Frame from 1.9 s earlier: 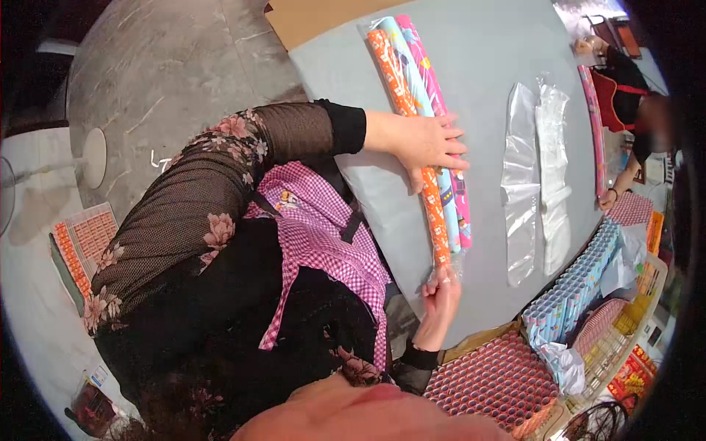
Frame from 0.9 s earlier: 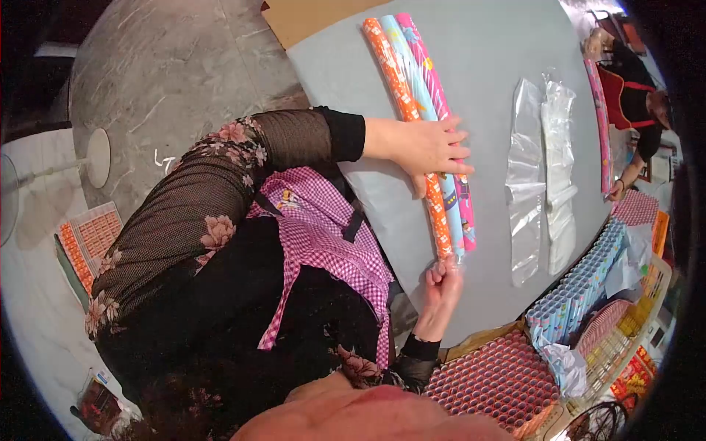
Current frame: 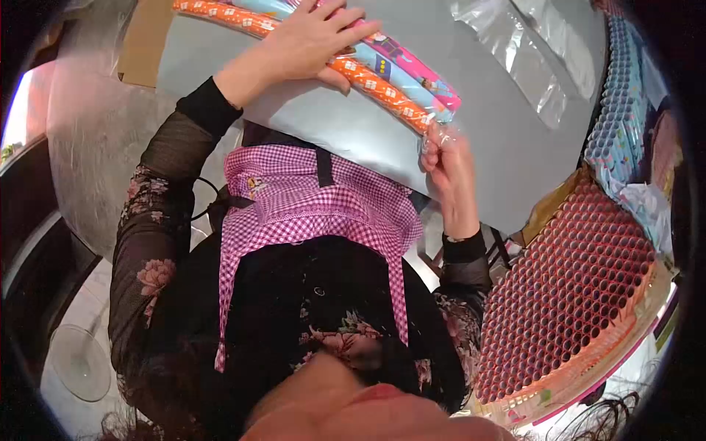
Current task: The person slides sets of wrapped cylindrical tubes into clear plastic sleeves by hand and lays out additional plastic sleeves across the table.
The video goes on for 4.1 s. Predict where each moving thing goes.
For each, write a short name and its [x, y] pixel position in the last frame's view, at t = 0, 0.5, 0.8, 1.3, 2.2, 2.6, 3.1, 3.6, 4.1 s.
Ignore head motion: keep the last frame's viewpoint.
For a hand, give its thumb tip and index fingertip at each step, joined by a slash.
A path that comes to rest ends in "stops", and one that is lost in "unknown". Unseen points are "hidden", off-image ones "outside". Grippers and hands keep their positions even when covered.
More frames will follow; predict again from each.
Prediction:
three wrapping paper rolls in clear sleeve: [336, 46] [339, 48] [333, 47] [320, 28] [330, 37] [326, 37] [315, 25] [304, 23] [315, 28]
left hand: [347, 88]/[376, 24] [348, 88]/[375, 21] [344, 89]/[372, 21] [334, 90]/[366, 24] [337, 84]/[364, 14] [341, 70]/[367, 10] [325, 77]/[357, 7] [244, 13]/outside [243, 23]/outside
right hand: [433, 121]/[437, 138] [431, 129]/[434, 142] [434, 129]/[439, 139] [436, 123]/[440, 131] [499, 155]/[504, 142] [444, 128]/[446, 127] [446, 132]/[448, 132] [462, 142]/[471, 126] [446, 136]/[454, 131]

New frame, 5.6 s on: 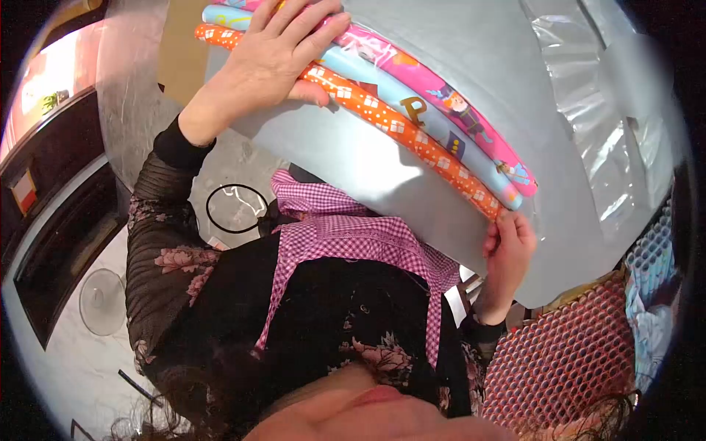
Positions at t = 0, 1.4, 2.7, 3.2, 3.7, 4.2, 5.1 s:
three wrapping paper rolls in clear sleeve: [386, 88] [395, 85] [381, 88] [380, 107] [376, 110] [397, 86] [406, 89]
left hand: [333, 96]/[339, 17] [331, 98]/[333, 11] [289, 37]/outside [334, 71]/[328, 19] [340, 92]/[334, 37] [346, 111]/[337, 46] [360, 109]/[358, 57]
right hand: [506, 209]/[498, 223] [530, 213]/[538, 192] [488, 239]/[478, 240] [434, 267]/[425, 270] [425, 265]/[422, 271] [460, 249]/[455, 248] [461, 253]/[453, 256]

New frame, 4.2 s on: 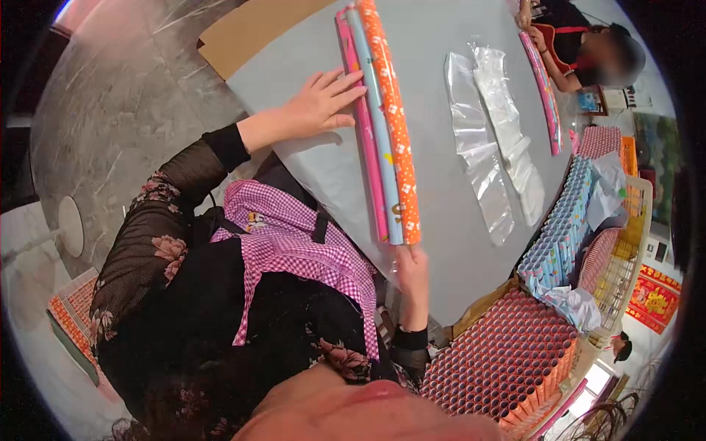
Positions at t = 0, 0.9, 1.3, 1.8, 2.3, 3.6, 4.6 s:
three wrapping paper rolls in clear sleeve: [383, 119] [386, 122] [385, 121] [389, 124] [393, 139] [399, 154] [383, 128]
left hand: [350, 124]/[363, 87] [359, 125]/[374, 96] [365, 97]/[374, 74] [365, 82]/[368, 58] [374, 98]/[386, 71] [391, 162]/[422, 138] [391, 172]/[417, 141]
right hand: [396, 244]/[390, 247] [397, 249]/[391, 252] [392, 249]/[386, 253] [399, 247]/[395, 250] [421, 242]/[426, 235] [438, 270]/[437, 265] [422, 247]/[420, 241]

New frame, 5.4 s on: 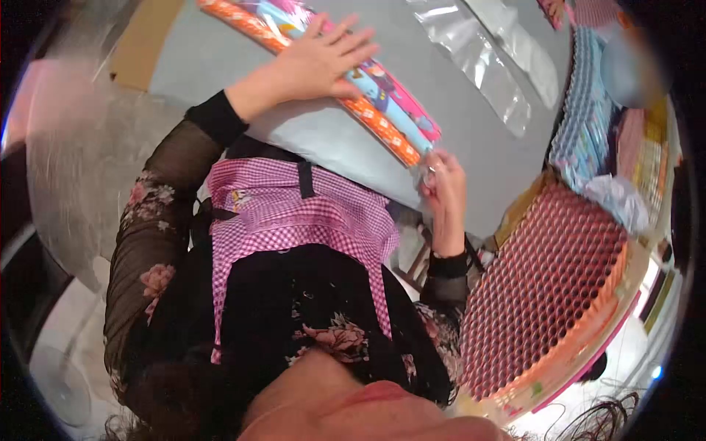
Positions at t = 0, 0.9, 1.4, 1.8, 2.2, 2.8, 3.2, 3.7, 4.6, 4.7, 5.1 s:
three wrapping paper rolls in clear sleeve: [338, 62] [339, 64] [331, 49] [324, 53] [330, 52] [329, 52] [321, 51] [323, 52] [328, 54] [336, 56] [341, 68]
right hand: [432, 151]/[430, 151] [424, 151]/[425, 154] [423, 151]/[424, 158] [433, 147]/[436, 161] [434, 147]/[434, 157] [424, 154]/[428, 162] [434, 155]/[437, 166] [422, 156]/[420, 161] [421, 159]/[425, 167] [423, 156]/[427, 165] [430, 154]/[432, 159]

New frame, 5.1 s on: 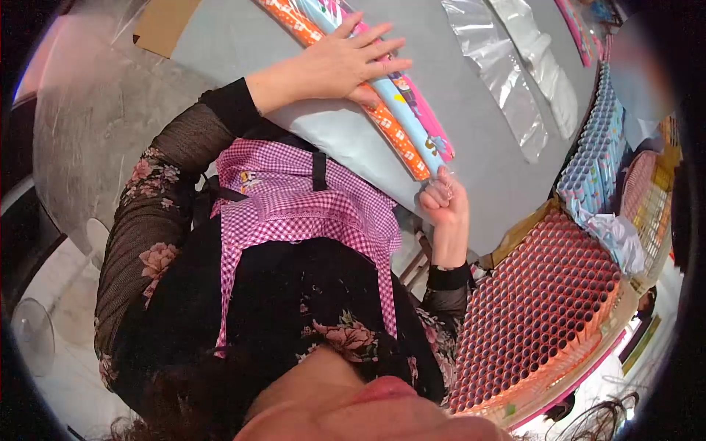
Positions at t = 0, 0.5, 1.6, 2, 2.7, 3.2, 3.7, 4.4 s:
three wrapping paper rolls in clear sleeve: [370, 68] [351, 53] [352, 49] [352, 50] [354, 49] [356, 51] [359, 70] [362, 72]
right hand: [443, 167]/[446, 172] [441, 175]/[440, 186] [439, 171]/[430, 168] [440, 168]/[431, 164] [442, 166]/[444, 180] [440, 173]/[435, 181] [434, 168]/[433, 176] [447, 166]/[441, 169]

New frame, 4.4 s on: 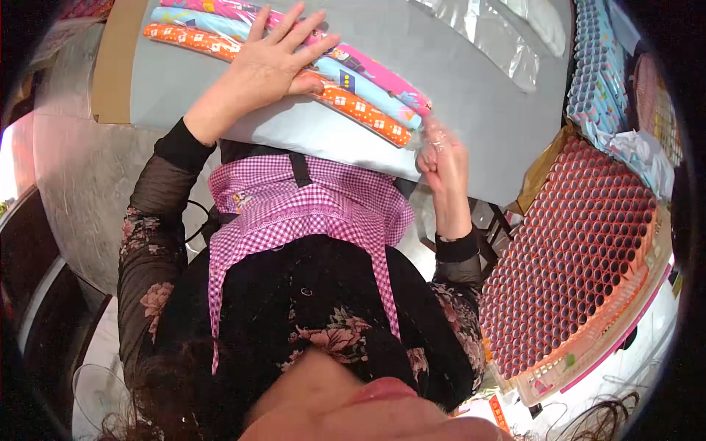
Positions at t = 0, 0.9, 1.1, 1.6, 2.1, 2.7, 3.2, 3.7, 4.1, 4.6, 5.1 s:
three wrapping paper rolls in clear sleeve: [300, 57] [284, 44] [280, 43] [275, 43] [274, 44] [288, 51] [294, 63] [299, 63] [289, 54] [277, 46] [274, 45]
left hand: [315, 85]/[340, 35] [329, 96]/[348, 55] stops
right hand: [430, 122]/[425, 127] [426, 107]/[426, 112] [427, 106]/[428, 111] [423, 109]/[425, 117] [428, 110]/[426, 118] [425, 110]/[425, 115] [424, 107]/[430, 117] [420, 130]/[417, 127] [411, 128]/[410, 131] [419, 118]/[426, 129] [418, 115]/[418, 117]

